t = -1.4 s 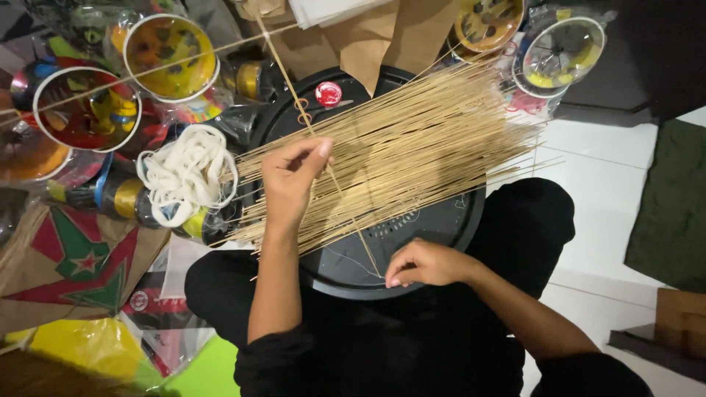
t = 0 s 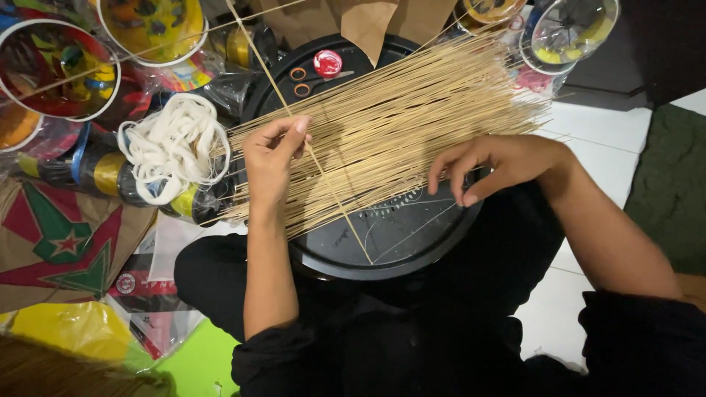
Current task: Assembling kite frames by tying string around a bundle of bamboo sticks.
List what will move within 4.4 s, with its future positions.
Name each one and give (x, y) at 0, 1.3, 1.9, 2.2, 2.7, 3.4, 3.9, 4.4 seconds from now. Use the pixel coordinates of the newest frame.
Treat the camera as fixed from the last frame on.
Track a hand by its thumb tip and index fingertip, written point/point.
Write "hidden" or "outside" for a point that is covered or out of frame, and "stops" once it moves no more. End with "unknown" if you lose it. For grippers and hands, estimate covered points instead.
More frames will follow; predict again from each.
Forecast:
cross-shaped bamboo kite frame: (268, 74) (275, 74) (331, 85) (343, 86) (363, 101) (375, 100) (358, 130) (353, 134)
thin white string: (417, 230) (433, 217) (426, 194) (406, 178) (382, 180) (377, 188) (372, 214) (372, 216)
left hand: (304, 124)/(307, 119) (302, 128)/(307, 122) (345, 143)/(349, 137) (357, 149)/(361, 141) (372, 162)/(377, 156) (383, 164)/(388, 158) (355, 140)/(362, 128) (353, 139)/(357, 132)
right hand: (465, 203)/(465, 205) (524, 157)/(518, 151) (530, 70)/(515, 69) (470, 57)/(464, 58) (410, 57)/(406, 50) (387, 55)/(387, 46) (364, 92)/(365, 90) (361, 98)/(367, 92)

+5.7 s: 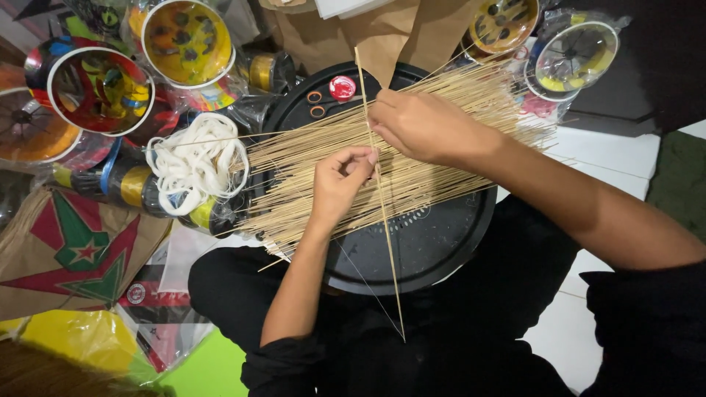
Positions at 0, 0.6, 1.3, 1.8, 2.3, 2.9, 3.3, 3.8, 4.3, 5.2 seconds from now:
cross-shaped bamboo kite frame: (372, 152) (375, 152) (377, 151) (375, 151) (375, 152) (376, 152) (376, 152) (360, 150) (345, 145) (308, 146)
thin white string: (387, 234) (388, 235) (387, 235) (387, 235) (386, 235) (386, 236) (386, 236) (404, 229) (419, 227) (433, 221)
left hand: (373, 160)/(374, 153) (375, 162)/(377, 155) (376, 163)/(378, 155) (374, 161)/(376, 153) (374, 161)/(378, 156) (376, 162)/(379, 155) (375, 162)/(378, 156) (359, 156)/(363, 148) (344, 151)/(349, 144) (305, 149)/(308, 144)
right hand: (378, 127)/(382, 123) (380, 132)/(383, 126) (383, 131)/(381, 127) (384, 128)/(382, 126) (381, 131)/(378, 128) (381, 132)/(377, 128) (382, 133)/(377, 129) (410, 117)/(405, 113) (442, 105)/(442, 105) (474, 108)/(479, 109)

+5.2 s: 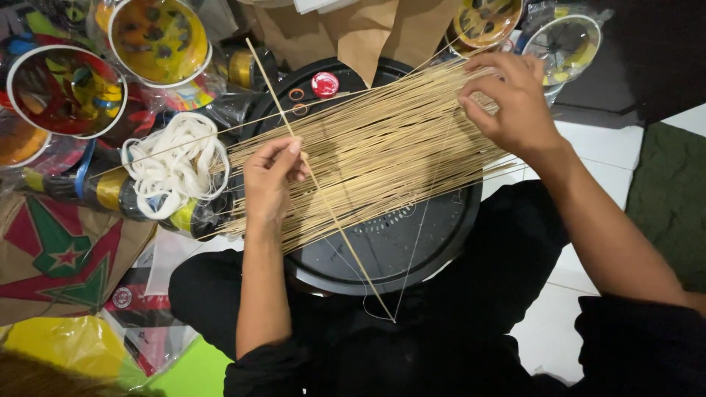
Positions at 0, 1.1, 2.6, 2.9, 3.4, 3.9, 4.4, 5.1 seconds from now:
cross-shaped bamboo kite frame: (298, 143) (280, 180) (300, 188) (300, 189) (300, 188) (298, 187) (302, 186) (306, 186)
thin white string: (425, 215) (383, 240) (411, 242) (411, 243) (411, 243) (412, 244) stops
left hand: (294, 147)/(297, 141) (400, 148)/(417, 132) (433, 157)/(434, 158) (432, 157)/(436, 159) (433, 158)/(438, 162) (437, 160)/(443, 164) (441, 161)/(449, 168) (446, 165)/(453, 172)
right hand: (462, 101)/(467, 102) (416, 143)/(414, 141) (452, 158)/(453, 157) (451, 159)/(452, 157) (452, 160)/(452, 159) (453, 165)/(454, 163) (458, 169)/(454, 168) (459, 172)/(452, 171)

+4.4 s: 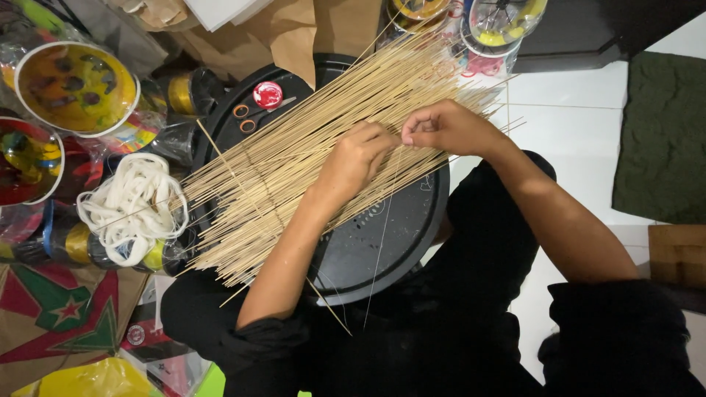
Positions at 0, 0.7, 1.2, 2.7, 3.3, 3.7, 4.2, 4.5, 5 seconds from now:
left hand: (389, 142)/(399, 147) (393, 145)/(403, 150) (393, 146)/(405, 153) (401, 152)/(413, 156) (400, 149)/(412, 151) (398, 145)/(413, 147) (395, 143)/(410, 145) (396, 143)/(410, 144) (399, 146)/(404, 143)
right hand: (413, 144)/(408, 144) (415, 147)/(409, 147) (414, 150)/(410, 150) (418, 153)/(414, 155) (418, 148)/(409, 150) (411, 154)/(407, 154) (415, 162)/(408, 159) (418, 162)/(410, 157) (423, 148)/(418, 143)

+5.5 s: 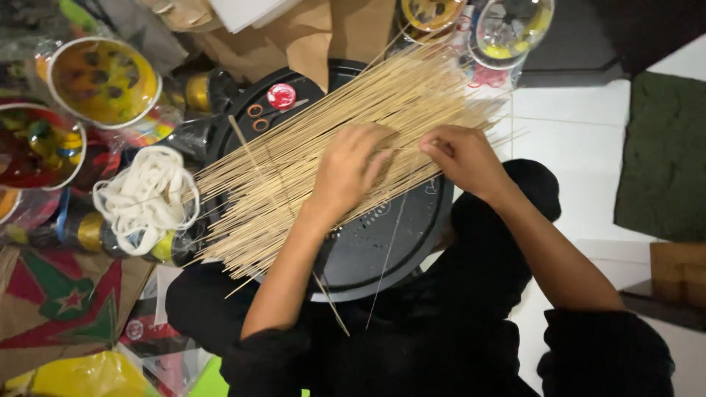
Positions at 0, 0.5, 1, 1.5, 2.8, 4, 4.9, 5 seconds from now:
cross-shaped bamboo kite frame: (276, 202) (271, 193) (274, 185) (302, 172) (308, 170) stops
thin white string: (393, 237) (398, 239) (386, 237) (330, 242) stops
left hand: (392, 152)/(390, 134) (275, 181)/(275, 179) (278, 167)/(276, 160) (310, 168)/(312, 156) (308, 171)/(314, 152) stops
right hand: (423, 150)/(419, 143) (426, 145)/(425, 141) (405, 144)/(402, 140) (301, 144)/(307, 138) (298, 149)/(303, 142) stops

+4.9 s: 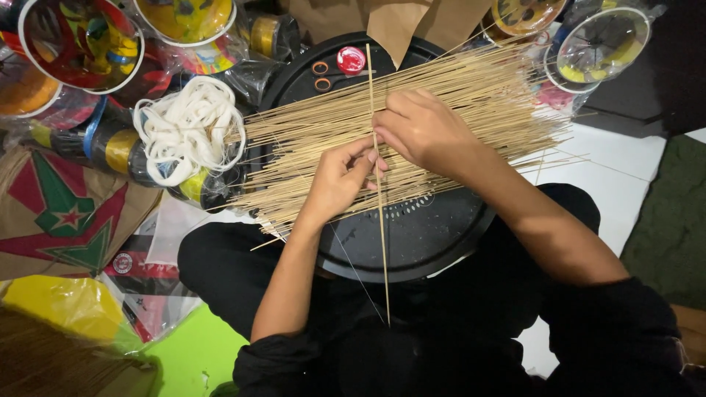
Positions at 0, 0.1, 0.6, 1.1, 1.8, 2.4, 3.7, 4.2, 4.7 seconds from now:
cross-shaped bamboo kite frame: (376, 152) (376, 152) (362, 154) (335, 147) (325, 150) (327, 169) (340, 171) stops
thin white string: (383, 229) (383, 230) (393, 225) (436, 217) (443, 216) (431, 227) (456, 232) stops
left hand: (373, 154)/(383, 137) (373, 155)/(384, 137) (360, 151)/(369, 133) (332, 143)/(341, 125) (322, 143)/(329, 128) (415, 139)/(417, 114) (480, 138)/(493, 140) (483, 145)/(496, 149) (482, 147)/(496, 151)
right hand: (376, 130)/(378, 124) (377, 130)/(379, 124) (399, 119)/(397, 110) (476, 109)/(479, 83) (487, 114)/(496, 88) (472, 131)/(478, 112) (505, 146)/(507, 131) stops

